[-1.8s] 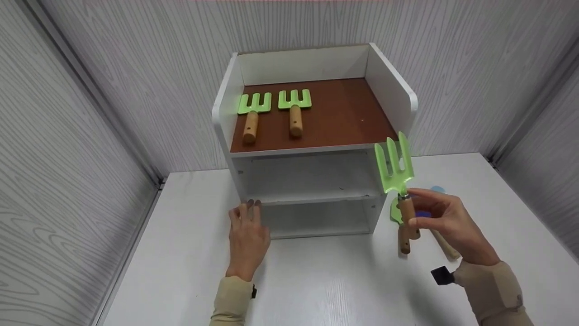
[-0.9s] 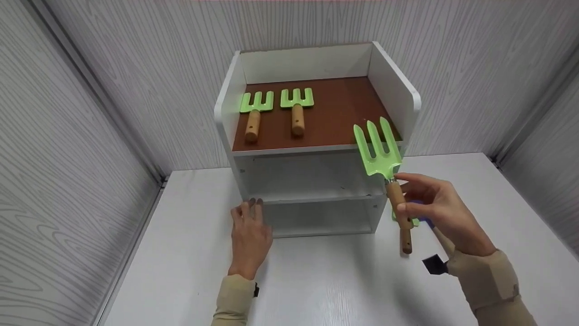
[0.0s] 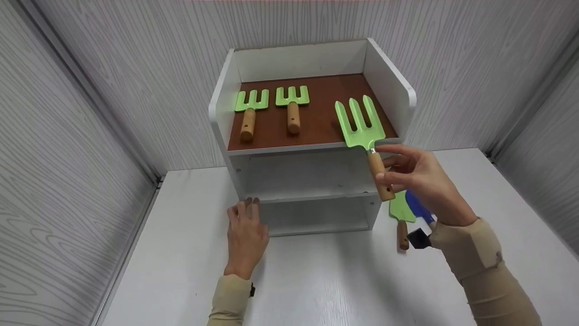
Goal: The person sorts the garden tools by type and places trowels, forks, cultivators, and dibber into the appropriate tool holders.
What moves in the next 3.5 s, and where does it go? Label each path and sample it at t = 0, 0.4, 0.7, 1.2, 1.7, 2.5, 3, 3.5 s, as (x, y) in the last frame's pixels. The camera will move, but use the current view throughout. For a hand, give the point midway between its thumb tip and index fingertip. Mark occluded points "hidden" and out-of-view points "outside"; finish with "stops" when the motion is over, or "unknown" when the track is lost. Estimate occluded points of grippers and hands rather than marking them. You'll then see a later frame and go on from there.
green garden fork with wooden handle: (370, 147) (363, 135) (359, 122) (348, 107) (343, 102) stops
right hand: (371, 159) (366, 147) (361, 133) (348, 116) (341, 106) (338, 107) (351, 101) unknown

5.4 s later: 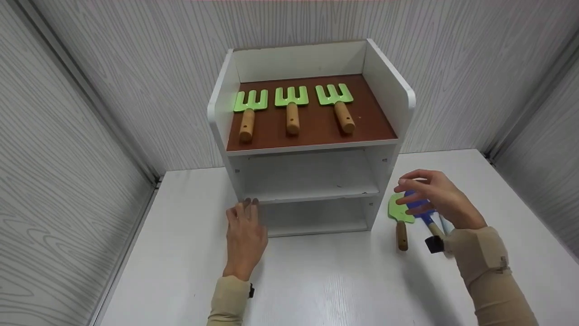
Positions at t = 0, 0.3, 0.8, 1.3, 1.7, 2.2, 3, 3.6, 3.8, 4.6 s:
right hand: (394, 176) (399, 180) (407, 189) (412, 192) (412, 199) (411, 208) (401, 218) (394, 224) stops

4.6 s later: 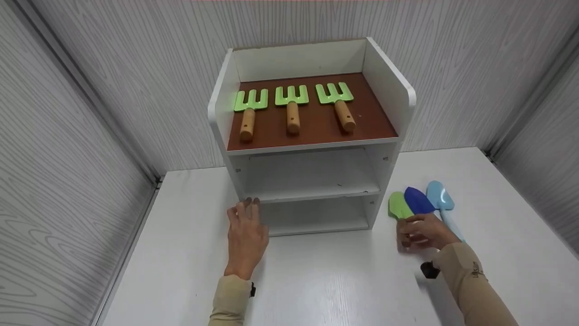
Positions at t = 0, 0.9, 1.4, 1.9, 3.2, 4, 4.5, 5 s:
green trowel with wooden handle: (402, 217) (398, 216) (401, 214) (402, 211) (406, 205) (401, 202) (387, 201) (372, 205)
right hand: (398, 223) (396, 222) (398, 221) (399, 219) (402, 216) (397, 213) (384, 211) (372, 215)

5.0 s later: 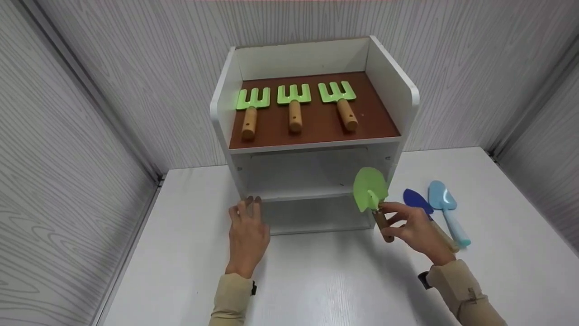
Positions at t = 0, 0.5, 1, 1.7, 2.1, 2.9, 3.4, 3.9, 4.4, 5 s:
green trowel with wooden handle: (374, 205) (365, 206) (359, 203) (343, 198) (333, 193) (313, 187) (300, 184) (288, 181) (282, 179) (272, 178)
right hand: (373, 215) (367, 218) (361, 215) (345, 209) (335, 203) (314, 195) (297, 191) (284, 188) (276, 190) (265, 188)

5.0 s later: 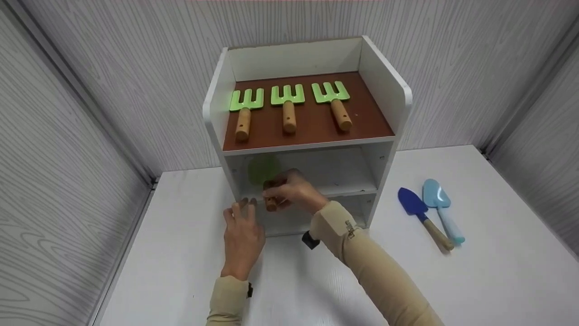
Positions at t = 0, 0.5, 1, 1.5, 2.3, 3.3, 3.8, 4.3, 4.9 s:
right hand: (260, 189) (254, 187) (272, 184) (297, 187) (326, 196) (359, 205) (373, 204) (384, 205) (399, 202)

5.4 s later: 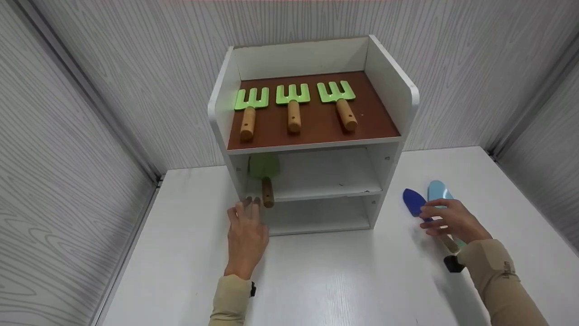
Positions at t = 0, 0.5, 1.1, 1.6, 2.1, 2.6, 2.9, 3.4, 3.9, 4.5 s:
dark blue trowel with wooden handle: (427, 218) (427, 218) (427, 218) (427, 216) (424, 216) (423, 215) (421, 215) (420, 211) (418, 206) (415, 208)
right hand: (418, 203) (433, 203) (437, 210) (432, 220) (429, 224) (426, 224) (423, 223) (420, 221) (419, 221) (415, 221)

